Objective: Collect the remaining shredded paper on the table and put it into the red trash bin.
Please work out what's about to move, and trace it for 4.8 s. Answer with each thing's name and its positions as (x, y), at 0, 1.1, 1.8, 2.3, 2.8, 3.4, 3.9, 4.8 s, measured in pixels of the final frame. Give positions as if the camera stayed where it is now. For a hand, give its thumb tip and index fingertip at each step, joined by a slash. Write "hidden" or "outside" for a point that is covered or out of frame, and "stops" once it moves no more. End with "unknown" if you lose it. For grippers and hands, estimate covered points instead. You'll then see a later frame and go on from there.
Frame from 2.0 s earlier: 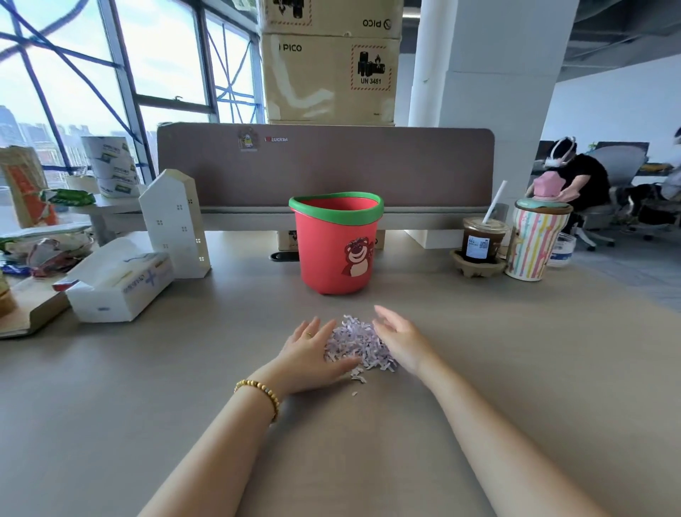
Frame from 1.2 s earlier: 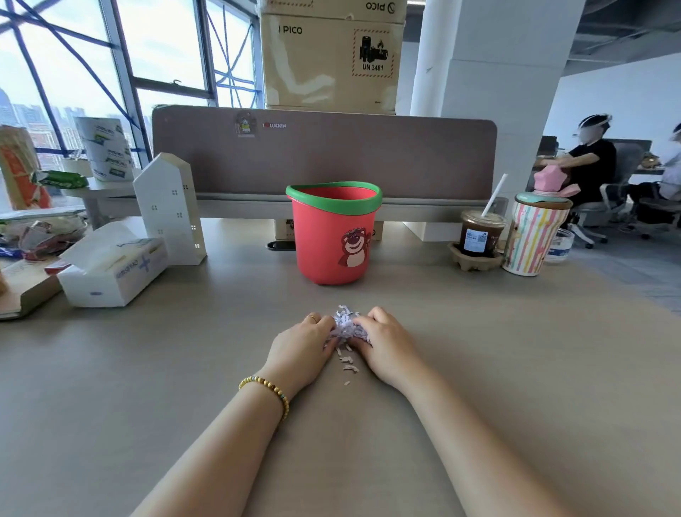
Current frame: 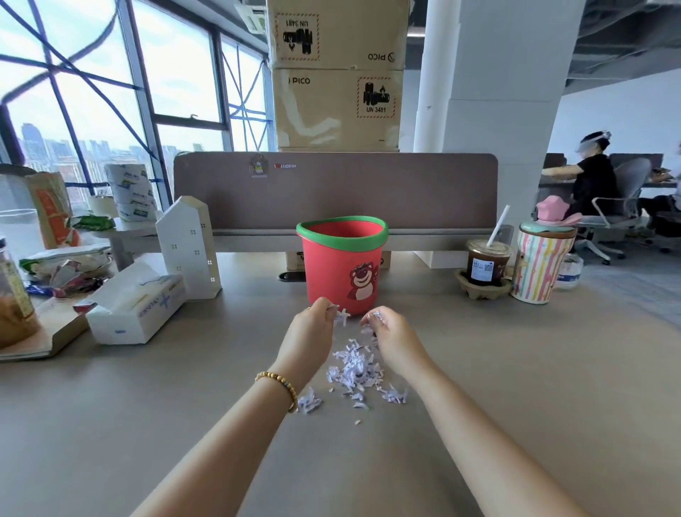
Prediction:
shredded white paper: (353, 320) (342, 226) (355, 368) (355, 368) (355, 368) (363, 366) (361, 374) (360, 366)
left hand: (331, 304)/(328, 320) (343, 209)/(334, 219) (333, 200)/(341, 203) (312, 311)/(327, 288) (338, 395)/(321, 365) (376, 379)/(342, 334) (370, 415)/(347, 338) (353, 368)/(352, 359)
right hand: (372, 313)/(361, 326) (358, 219)/(354, 228) (360, 215)/(350, 221) (386, 331)/(370, 300) (381, 399)/(392, 367) (382, 350)/(370, 331) (371, 340)/(344, 349) (359, 372)/(359, 361)

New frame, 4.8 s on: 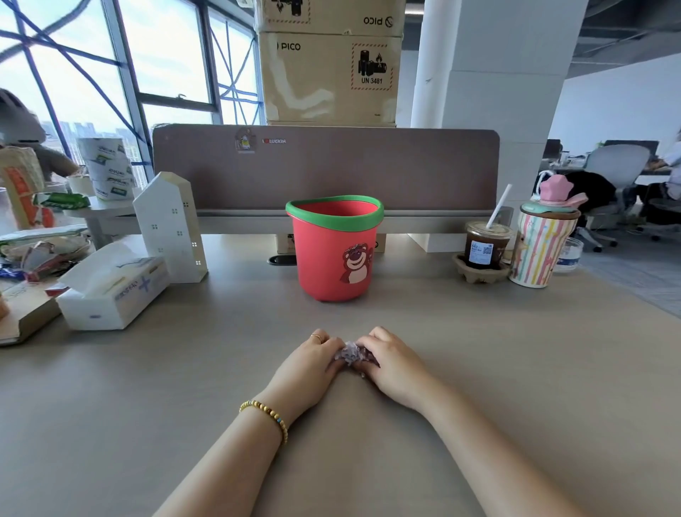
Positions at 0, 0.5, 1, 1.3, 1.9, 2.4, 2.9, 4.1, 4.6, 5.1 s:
shredded white paper: (353, 353) (353, 352) (355, 294) (348, 243) (342, 169) (348, 355) stops
left hand: (346, 354)/(345, 345) (338, 345)/(328, 348) (337, 285)/(329, 299) (329, 225)/(319, 243) (325, 169)/(323, 180) (333, 185)/(324, 203) (333, 218)/(339, 220) (334, 336)/(325, 312) (334, 339)/(341, 324) (345, 360)/(335, 330)
right hand: (352, 359)/(352, 347) (367, 343)/(357, 345) (366, 292)/(359, 300) (358, 244)/(353, 254) (356, 177)/(353, 188) (348, 201)/(342, 204) (374, 220)/(360, 201) (365, 331)/(354, 310) (370, 341)/(352, 326) (372, 362)/(372, 335)

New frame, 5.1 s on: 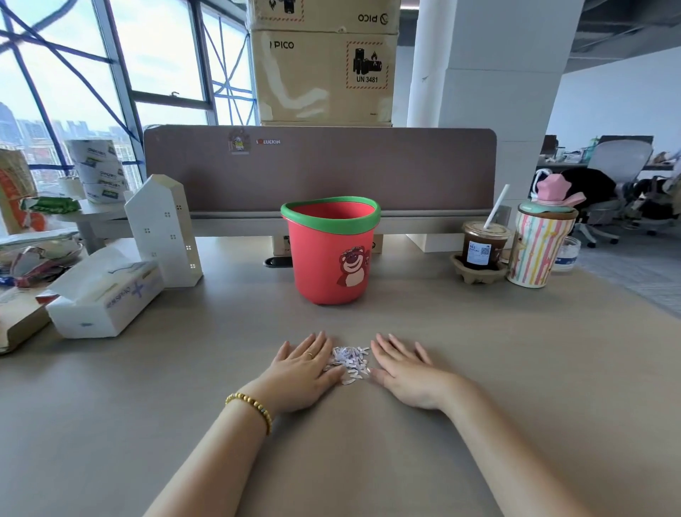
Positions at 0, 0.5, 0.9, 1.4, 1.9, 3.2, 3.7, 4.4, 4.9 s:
shredded white paper: (350, 361) (352, 355) (350, 360) (352, 328) (348, 236) (344, 361) stops
left hand: (342, 366)/(332, 335) (350, 362)/(352, 339) (345, 354)/(346, 353) (340, 327)/(340, 328) (333, 227)/(332, 231) (332, 258)/(335, 262) (321, 378)/(313, 349) (340, 360)/(340, 357) (340, 360)/(337, 359)
right hand: (370, 367)/(370, 339) (349, 361)/(349, 334) (352, 353)/(357, 353) (358, 330)/(363, 336) (354, 237)/(356, 243) (356, 267)/(353, 272) (369, 358)/(349, 344) (348, 362)/(346, 356) (347, 355)/(345, 356)

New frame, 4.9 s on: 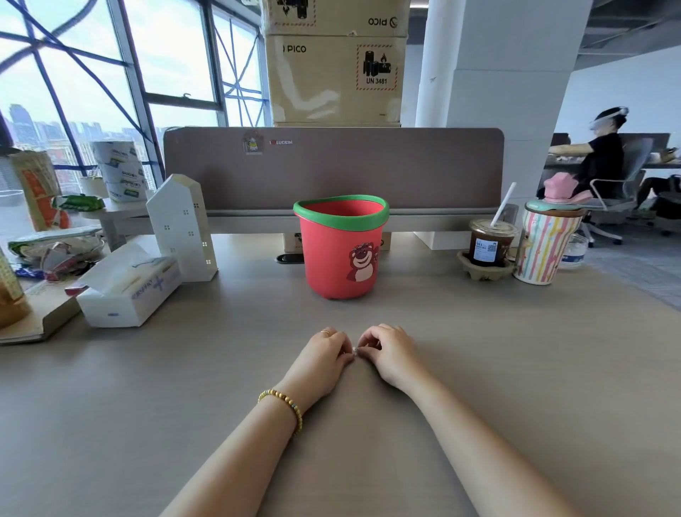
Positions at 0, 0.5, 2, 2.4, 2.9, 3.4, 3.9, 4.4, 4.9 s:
shredded white paper: (354, 351) (355, 349) hidden (356, 343) (362, 276) (353, 200) (318, 357) stops
left hand: (350, 350)/(347, 350) (339, 342)/(338, 346) (330, 355)/(334, 355) (324, 338)/(325, 341) (325, 272)/(328, 273) (335, 192)/(339, 197) (336, 197)/(343, 200) (325, 350)/(323, 345) (319, 364)/(319, 362)
right hand: (356, 346)/(355, 347) (370, 342)/(370, 347) (344, 353)/(343, 356) (354, 338)/(357, 344) (361, 273)/(362, 277) (356, 194)/(349, 199) (366, 200)/(357, 197) (353, 335)/(348, 334) (355, 353)/(355, 341)

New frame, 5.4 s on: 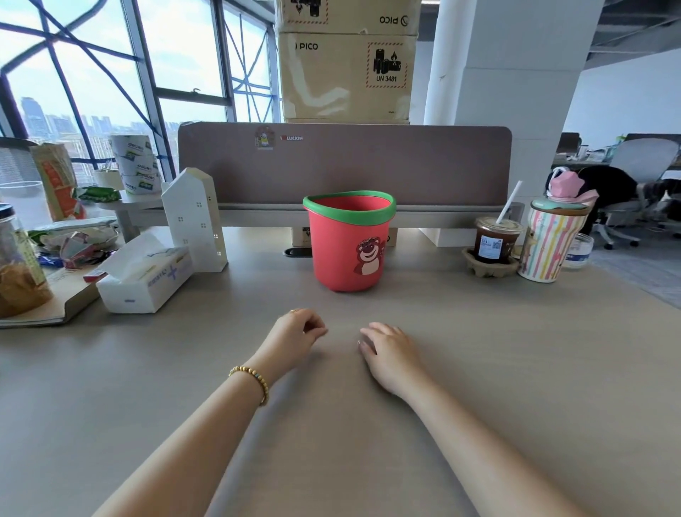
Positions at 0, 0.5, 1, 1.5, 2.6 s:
left hand: (323, 325)/(321, 327) (330, 200)/(329, 205) (344, 201)/(345, 204) (328, 332)/(328, 326) (325, 196)/(330, 200)
right hand: (360, 340)/(360, 326) (357, 328)/(353, 316) stops

